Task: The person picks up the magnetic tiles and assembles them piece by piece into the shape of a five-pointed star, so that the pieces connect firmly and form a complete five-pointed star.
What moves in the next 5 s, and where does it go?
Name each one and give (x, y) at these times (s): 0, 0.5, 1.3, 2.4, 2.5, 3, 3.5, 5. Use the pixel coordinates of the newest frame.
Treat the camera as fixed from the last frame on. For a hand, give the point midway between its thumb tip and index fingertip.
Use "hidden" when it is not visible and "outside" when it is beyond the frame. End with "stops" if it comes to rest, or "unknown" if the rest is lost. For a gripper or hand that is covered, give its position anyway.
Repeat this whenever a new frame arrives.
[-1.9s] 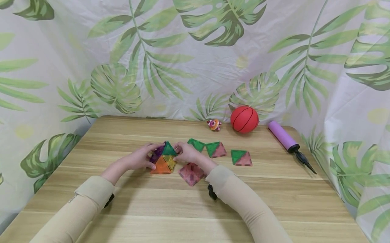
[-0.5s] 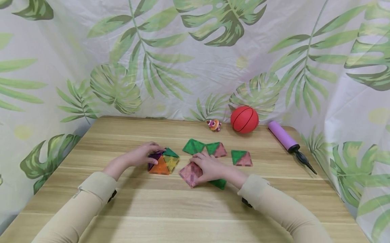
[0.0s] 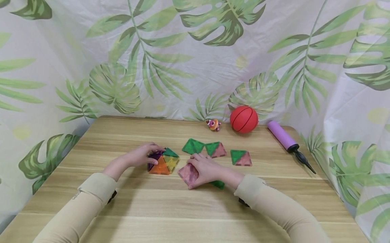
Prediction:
multicolored magnetic tile pentagon: (163, 161) (166, 167) (177, 174) (177, 174) (177, 174) (177, 174) (177, 174) (186, 179)
pink magnetic tile pair: (190, 175) (196, 166) (197, 154) (178, 149) (178, 149) (175, 151) (173, 154) (176, 164)
pink and green magnetic tile pair: (218, 182) (218, 182) (218, 182) (218, 182) (218, 182) (218, 182) (218, 182) (226, 174)
left hand: (156, 155) (159, 161) (170, 155) (166, 146) (165, 146) (164, 146) (163, 152) (167, 159)
right hand: (181, 174) (188, 164) (190, 153) (177, 142) (177, 142) (174, 145) (172, 149) (217, 173)

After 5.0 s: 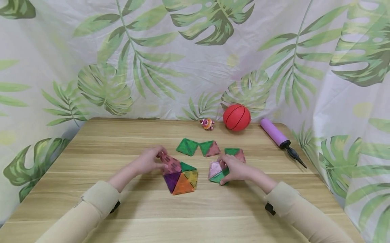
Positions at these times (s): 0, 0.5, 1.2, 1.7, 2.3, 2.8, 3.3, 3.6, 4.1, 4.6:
multicolored magnetic tile pentagon: (181, 179) (190, 181) (193, 184) (193, 184) (193, 184) (193, 184) (192, 185) (195, 183) (197, 180) (199, 179)
pink magnetic tile pair: (170, 164) (177, 173) (177, 177) (177, 177) (177, 177) (177, 177) (177, 178) (178, 182) (184, 187) (187, 186)
pink and green magnetic tile pair: (219, 172) (222, 170) (201, 156) (194, 154) (193, 161) (190, 163) (190, 163) (187, 165) (184, 167) (185, 168)
left hand: (161, 160) (165, 169) (185, 148) (183, 148) (180, 156) (180, 158) (184, 155) (179, 157) (173, 162) (174, 165)
right hand: (211, 172) (215, 162) (195, 144) (194, 147) (190, 154) (190, 154) (203, 145) (202, 147) (205, 144) (208, 143)

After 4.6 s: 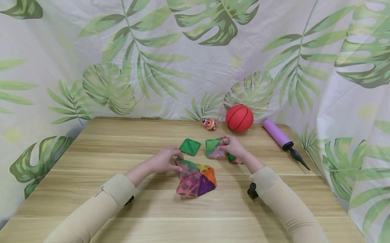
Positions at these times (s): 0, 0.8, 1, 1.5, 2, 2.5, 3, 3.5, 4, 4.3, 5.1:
pink magnetic tile pair: (189, 186) (197, 189) (197, 189) (197, 189) (197, 189) (197, 189) (196, 190) (197, 191) (204, 190) (206, 187) (210, 185)
pink and green magnetic tile pair: (187, 168) (186, 175) (186, 175) (186, 175) (186, 175) (186, 175) (184, 177) (184, 179) (185, 185) (187, 186) (191, 187)
pink and green magnetic tile pair: (215, 148) (206, 144) (201, 149) (200, 153) (200, 156) (198, 161) (197, 162) (194, 164) (189, 166) (187, 167) (188, 169)
pink and green magnetic tile pair: (235, 159) (235, 159) (235, 159) (235, 159) (235, 159) (235, 159) (235, 159) (235, 156) (235, 156) (236, 155) (226, 147)
left hand: (176, 165) (177, 157) (181, 145) (187, 147) (188, 151) (187, 156) (188, 151) (187, 155) (178, 160) (175, 163) (177, 165)
right hand: (211, 143) (203, 138) (199, 141) (198, 144) (197, 148) (195, 153) (203, 148) (228, 148) (231, 155) (233, 155) (225, 141)

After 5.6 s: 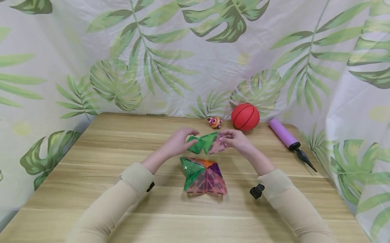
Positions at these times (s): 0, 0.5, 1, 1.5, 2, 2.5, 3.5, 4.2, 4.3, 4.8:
pink magnetic tile pair: (216, 183) (216, 183) (216, 183) (216, 183) (216, 183) (216, 184) (223, 183) (222, 171) (222, 170) (221, 163)
pink and green magnetic tile pair: (196, 184) (196, 184) (196, 184) (196, 184) (196, 184) (196, 188) (207, 190) (216, 185) (217, 183) (221, 180)
pink and green magnetic tile pair: (192, 166) (192, 166) (192, 166) (192, 166) (192, 166) (189, 173) (191, 177) (194, 181) (195, 181) (200, 182)
pink and green magnetic tile pair: (212, 143) (208, 148) (207, 152) (207, 154) (206, 156) (202, 158) (199, 160) (194, 162) (193, 163) (193, 166)
green magnetic tile pair: (194, 144) (194, 144) (194, 144) (194, 144) (194, 144) (194, 144) (194, 143) (186, 142) stops
left hand: (192, 137) (199, 141) (198, 145) (198, 147) (197, 148) (191, 152) (185, 140) (178, 137) (178, 136) (180, 132)
right hand: (212, 137) (206, 138) (205, 148) (205, 149) (203, 152) (202, 151) (200, 170) (203, 167) (203, 167) (205, 157)

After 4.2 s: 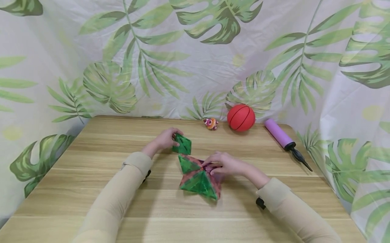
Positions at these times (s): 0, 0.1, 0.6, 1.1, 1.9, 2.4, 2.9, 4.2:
multicolored magnetic tile pentagon: (203, 174) (204, 174) (205, 172) (205, 172) (205, 172) (205, 172) (205, 172) (203, 164)
pink magnetic tile pair: (219, 173) (218, 171) (218, 164) (219, 165) (219, 165) (219, 165) (219, 165) (215, 159)
pink and green magnetic tile pair: (213, 186) (214, 185) (218, 182) (217, 181) (217, 181) (217, 181) (217, 181) (213, 173)
pink and green magnetic tile pair: (190, 183) (191, 183) (197, 184) (197, 183) (197, 183) (197, 183) (197, 183) (193, 174)
green magnetic tile pair: (182, 144) (181, 144) (183, 144) (197, 144) (203, 151) (202, 153) (202, 155) (201, 147)
left hand: (174, 139) (174, 138) (176, 134) (192, 131) (194, 140) (193, 142) (192, 143) (171, 151)
right hand: (199, 169) (199, 168) (201, 159) (199, 138) (204, 146) (200, 150) (201, 148) (217, 153)

